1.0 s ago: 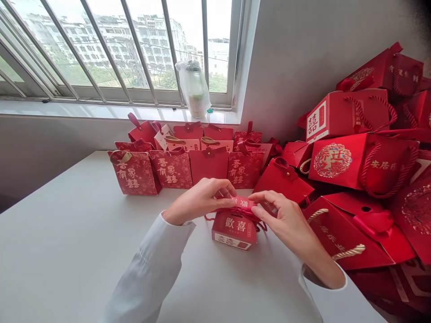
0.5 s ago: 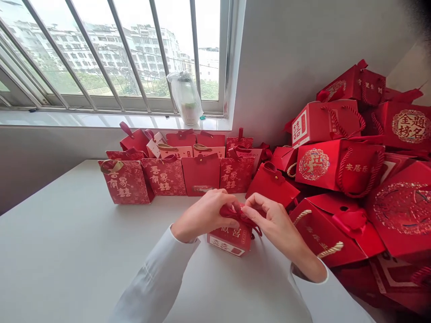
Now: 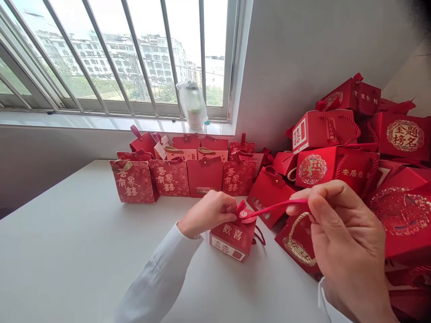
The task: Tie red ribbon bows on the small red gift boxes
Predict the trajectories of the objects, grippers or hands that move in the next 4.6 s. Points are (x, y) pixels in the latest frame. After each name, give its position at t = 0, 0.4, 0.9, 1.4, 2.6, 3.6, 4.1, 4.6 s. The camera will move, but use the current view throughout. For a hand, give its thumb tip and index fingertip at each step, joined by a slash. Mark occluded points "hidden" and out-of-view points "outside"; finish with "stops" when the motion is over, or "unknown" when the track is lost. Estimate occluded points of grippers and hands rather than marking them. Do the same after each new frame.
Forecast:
small red gift box with cord handles: (233, 233) (232, 231) (230, 234) (229, 232) (226, 253) (230, 242) stops
red satin ribbon: (266, 210) (239, 227) (247, 233) (243, 220) (235, 235) (234, 225) stops
left hand: (237, 217)/(227, 219) (191, 201)/(194, 205) (240, 211)/(229, 218) (233, 208)/(217, 214) (228, 228)/(216, 232) (230, 224)/(208, 221) (225, 228)/(211, 229) (228, 225)/(212, 229)
right hand: (314, 197)/(315, 208) (262, 228)/(281, 249) (245, 229)/(252, 237) (249, 223)/(247, 213) (247, 242)/(232, 227) (242, 221)/(242, 225) (245, 218)/(243, 208) (241, 216)/(239, 215)

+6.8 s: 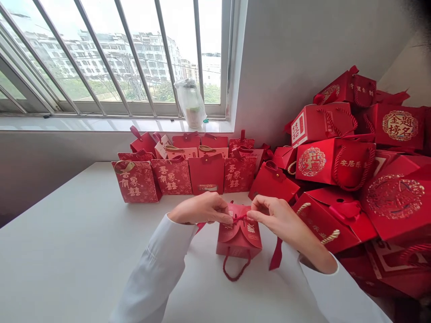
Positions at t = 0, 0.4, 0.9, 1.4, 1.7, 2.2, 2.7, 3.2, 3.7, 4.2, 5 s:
small red gift box with cord handles: (238, 233) (238, 235) (239, 241) stops
red satin ribbon: (240, 217) (239, 221) (239, 228) (238, 232) (238, 229) (248, 222) (246, 225) (252, 222) (254, 214) (251, 210) (252, 229)
left hand: (234, 222)/(219, 225) (232, 228)/(219, 228) (229, 239)/(220, 236) (230, 245)/(220, 241) (229, 238)/(217, 237) (251, 231)/(251, 231) (247, 237)/(244, 237) (252, 232)/(254, 230) (256, 233)/(247, 225) (258, 235)/(256, 204) (241, 215)/(242, 215)
right hand: (250, 213)/(257, 219) (252, 217)/(255, 217) (251, 230)/(248, 229) (251, 234)/(248, 230) (252, 223)/(252, 220) (248, 219)/(251, 215) (249, 221)/(250, 215) (252, 215)/(254, 207) (257, 202)/(259, 191) (260, 203)/(247, 192) (269, 286)/(261, 307)

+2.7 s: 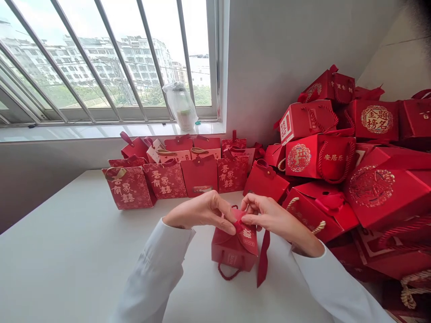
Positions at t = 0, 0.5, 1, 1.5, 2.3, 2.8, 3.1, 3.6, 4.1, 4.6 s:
red satin ribbon: (239, 223) (244, 221) (247, 212) (243, 209) (245, 227) (241, 218) (246, 208) (244, 212) (249, 210) (238, 216)
left hand: (238, 235)/(236, 235) (244, 230)/(247, 228) (248, 230)/(239, 224) (250, 232)/(248, 202) (234, 214)/(235, 214) (234, 218)/(233, 215) (245, 224)/(237, 214) (239, 231)/(232, 227) (237, 225)/(240, 223) (237, 210)/(234, 217)
right hand: (242, 219)/(243, 214) (245, 213)/(247, 206) (248, 201)/(251, 190) (252, 201)/(239, 191) (262, 281)/(254, 301) (242, 227)/(251, 236) (249, 195)/(255, 207) (249, 208)/(250, 212) (247, 194)/(254, 217) (243, 218)/(253, 236)

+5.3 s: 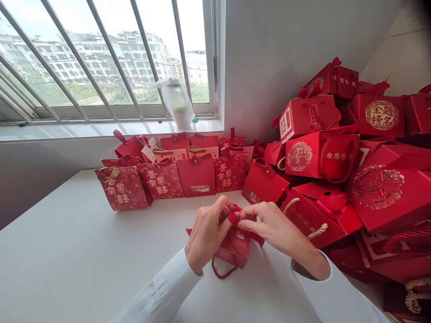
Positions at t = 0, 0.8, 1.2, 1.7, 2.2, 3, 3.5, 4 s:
left hand: (233, 214)/(233, 216) (224, 207)/(231, 205) (229, 212)/(230, 203) (230, 217)/(228, 205) (230, 220)/(229, 204) (233, 216)/(231, 205) (234, 213)/(233, 202) (229, 209)/(233, 205)
right hand: (240, 222)/(243, 234) (237, 217)/(236, 224) (235, 219)/(235, 225) (236, 220)/(234, 223) (235, 216)/(231, 208) (236, 216)/(230, 212) (236, 216)/(228, 220) (233, 214)/(235, 224)

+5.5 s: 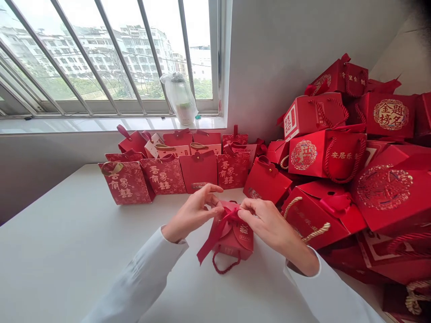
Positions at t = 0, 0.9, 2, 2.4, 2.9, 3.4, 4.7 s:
small red gift box with cord handles: (232, 234) (231, 233) (233, 231) (235, 233) (233, 231) (238, 226) (238, 231)
red satin ribbon: (230, 214) (228, 216) (233, 214) (238, 214) (231, 216) (236, 213) (242, 215)
left hand: (225, 207)/(224, 194) (222, 216)/(218, 214) (227, 229)/(211, 240) (239, 216)/(234, 219) (221, 223)/(207, 230) (223, 233)/(223, 214) (240, 214)/(238, 222)
right hand: (243, 210)/(249, 221) (241, 210)/(249, 221) (240, 198)/(248, 209) (239, 199)/(246, 210) (237, 202)/(244, 208) (244, 201)/(250, 206) (245, 206)/(247, 208)

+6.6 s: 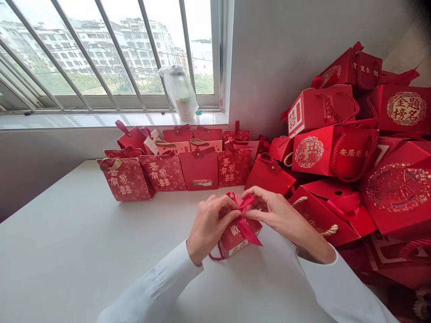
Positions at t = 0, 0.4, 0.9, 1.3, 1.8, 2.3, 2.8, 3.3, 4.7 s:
right hand: (247, 212)/(241, 205) (245, 209)/(244, 214) (249, 210)/(244, 212) (252, 209)/(251, 213) (256, 210)/(256, 212) (256, 209)/(257, 213) (251, 208)/(249, 212) (253, 200)/(252, 206) (241, 195)/(237, 195)

